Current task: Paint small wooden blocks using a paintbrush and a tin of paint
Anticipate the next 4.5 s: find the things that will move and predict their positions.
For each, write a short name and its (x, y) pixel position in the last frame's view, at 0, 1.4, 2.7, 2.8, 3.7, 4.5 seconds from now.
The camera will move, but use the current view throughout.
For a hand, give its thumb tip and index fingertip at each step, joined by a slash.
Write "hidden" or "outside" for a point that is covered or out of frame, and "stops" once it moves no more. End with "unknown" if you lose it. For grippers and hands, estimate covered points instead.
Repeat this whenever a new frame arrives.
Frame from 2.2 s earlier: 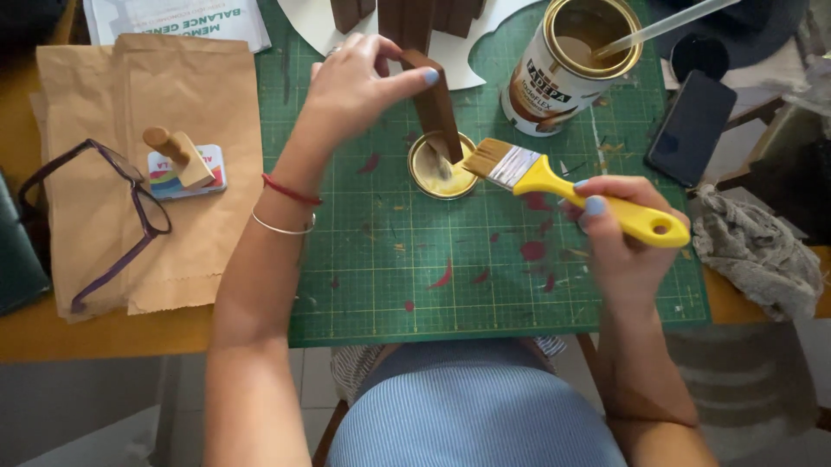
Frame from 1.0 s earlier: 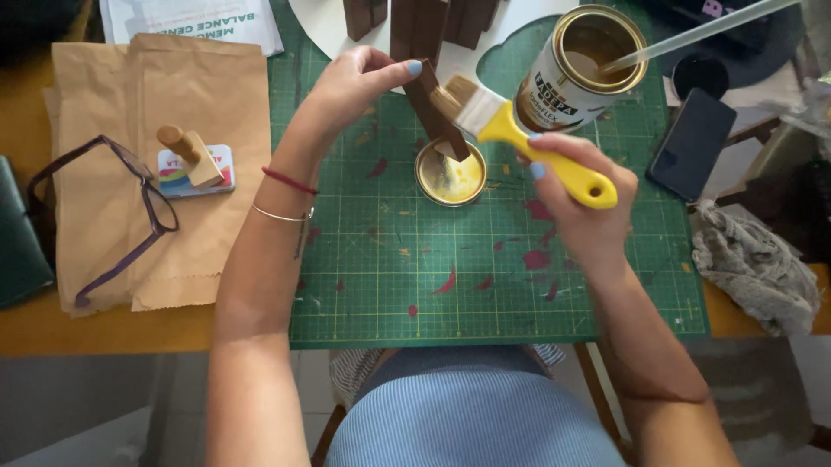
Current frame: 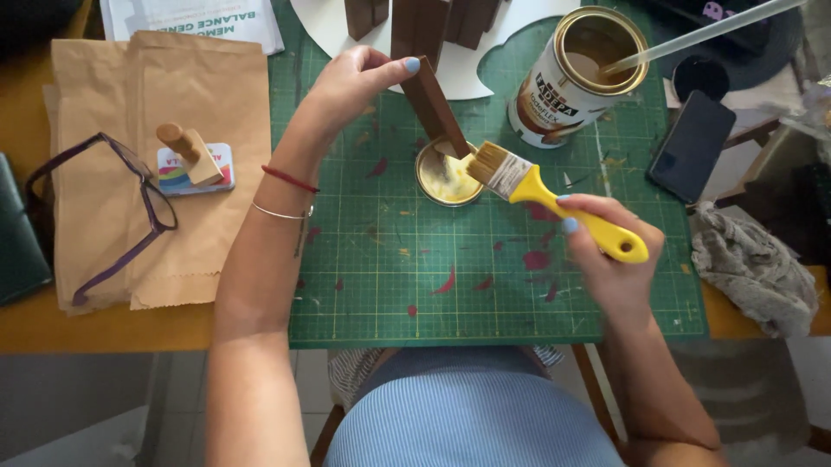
yellow-handled paintbrush: (548, 198) (506, 128) (514, 148) (504, 135) (519, 190) (565, 121)
right hand: (569, 224)/(563, 204) (524, 169)/(521, 140) (535, 185)/(529, 158) (523, 177)/(517, 149) (537, 223)/(530, 197) (572, 155)/(590, 139)

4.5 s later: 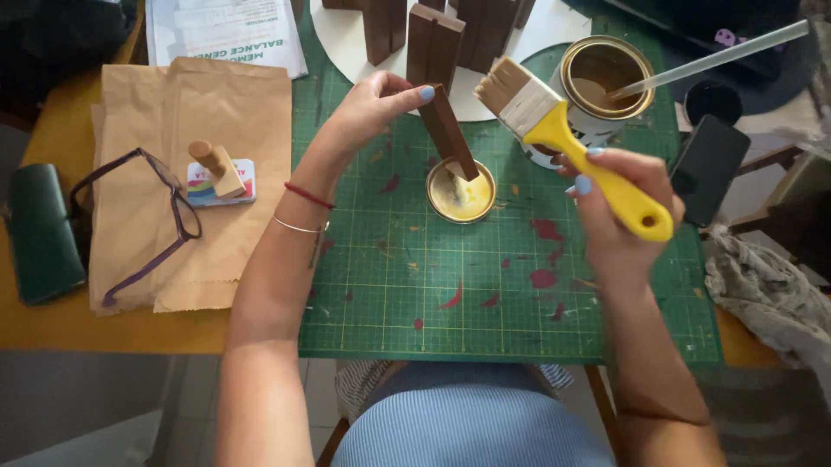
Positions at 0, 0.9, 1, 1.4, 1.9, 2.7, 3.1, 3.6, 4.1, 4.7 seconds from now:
yellow-handled paintbrush: (569, 143) (526, 195) (512, 189) (503, 211) (539, 207) (567, 191) (559, 171) (575, 155) (552, 151) (575, 162)
grooved brown wooden block: (447, 132) (446, 131) (444, 129) (446, 129) (448, 130) (440, 141) (444, 142) (447, 148) (449, 150) (463, 144)
left hand: (429, 90)/(414, 97) (434, 90)/(411, 97) (434, 89)/(411, 97) (433, 88)/(410, 99) (430, 87)/(411, 97) (411, 103)/(417, 97) (405, 127)/(419, 97) (417, 144)/(433, 99) (420, 145)/(435, 101) (443, 131)/(439, 101)
right hand: (576, 175)/(593, 160) (528, 210)/(528, 200) (512, 216)/(516, 204) (496, 228)/(500, 224) (540, 209)/(544, 212) (576, 185)/(571, 187) (576, 164)/(567, 159) (611, 156)/(605, 149) (591, 154)/(578, 145) (610, 187)/(607, 175)

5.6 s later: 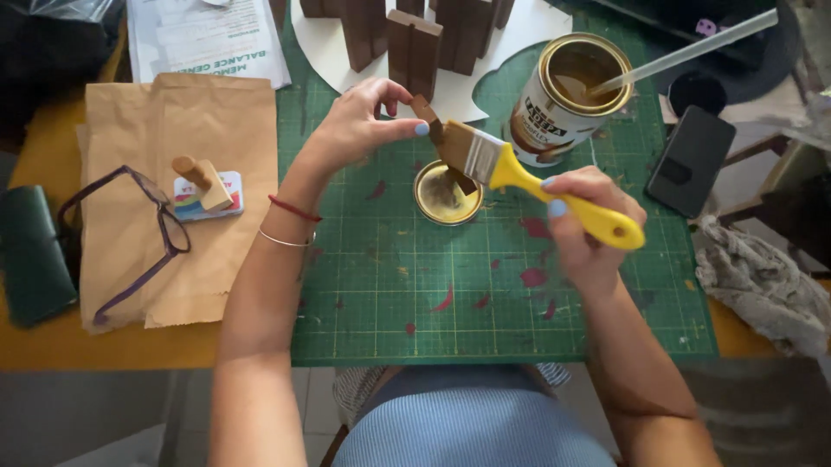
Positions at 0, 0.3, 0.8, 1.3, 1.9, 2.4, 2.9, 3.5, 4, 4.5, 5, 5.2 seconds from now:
yellow-handled paintbrush: (532, 184) (563, 160) (574, 143) (590, 143) (542, 138) (520, 125) (520, 129) (517, 130) (504, 139) (505, 128) (522, 129) (505, 143)
grooved brown wooden block: (441, 144) (442, 155) (437, 173) (432, 179) (424, 188) (419, 196) (419, 196) (419, 195) (419, 191) (415, 195) (402, 187) (396, 183)
left hand: (423, 126)/(409, 108) (422, 156)/(410, 114) (410, 208)/(402, 141) (413, 230)/(407, 183) (402, 238)/(402, 201) (400, 240)/(404, 205) (399, 239)/(401, 204) (398, 240)/(401, 204) (396, 237)/(397, 205) (395, 246)/(391, 210) (383, 234)/(360, 187) (378, 228)/(354, 167)
right hand: (560, 200)/(553, 191) (604, 170)/(595, 164) (614, 134)/(609, 134) (635, 134)/(621, 136) (574, 114)/(567, 119) (542, 99)/(536, 106) (542, 104)/(533, 109) (540, 106)/(529, 112) (529, 111)/(520, 113) (532, 95)/(524, 102) (537, 115)/(528, 117) (512, 137)/(508, 132)

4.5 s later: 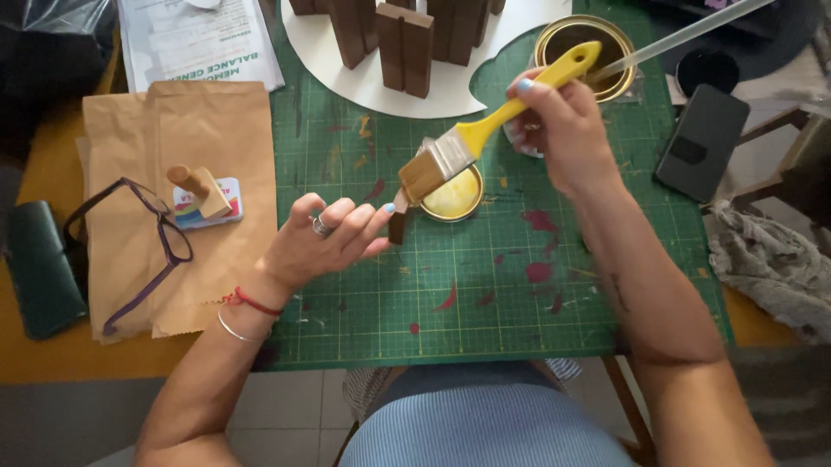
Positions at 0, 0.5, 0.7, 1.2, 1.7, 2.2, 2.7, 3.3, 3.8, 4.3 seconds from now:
yellow-handled paintbrush: (497, 119) (514, 120) (497, 135) (455, 152) (430, 181) (451, 159) (511, 199) (539, 193) stops
grooved brown wooden block: (409, 192) (396, 184) (389, 180) (383, 178) (383, 173) (388, 174) (398, 169) (351, 80) (322, 31) outside
left hand: (391, 244)/(384, 208) (380, 233)/(353, 186) (374, 227)/(345, 166) (370, 216)/(339, 158) (376, 214)/(343, 154) (375, 212)/(344, 153) (386, 209)/(359, 140) (360, 96)/(316, 34) unknown
right hand: (524, 84)/(516, 91) (528, 105)/(519, 107) (504, 128)/(499, 124) (460, 148)/(451, 142) (417, 183)/(415, 172) (443, 156)/(445, 152) (514, 203)/(508, 195) (550, 187)/(544, 184) (550, 191)/(545, 186) (555, 199)/(550, 189)

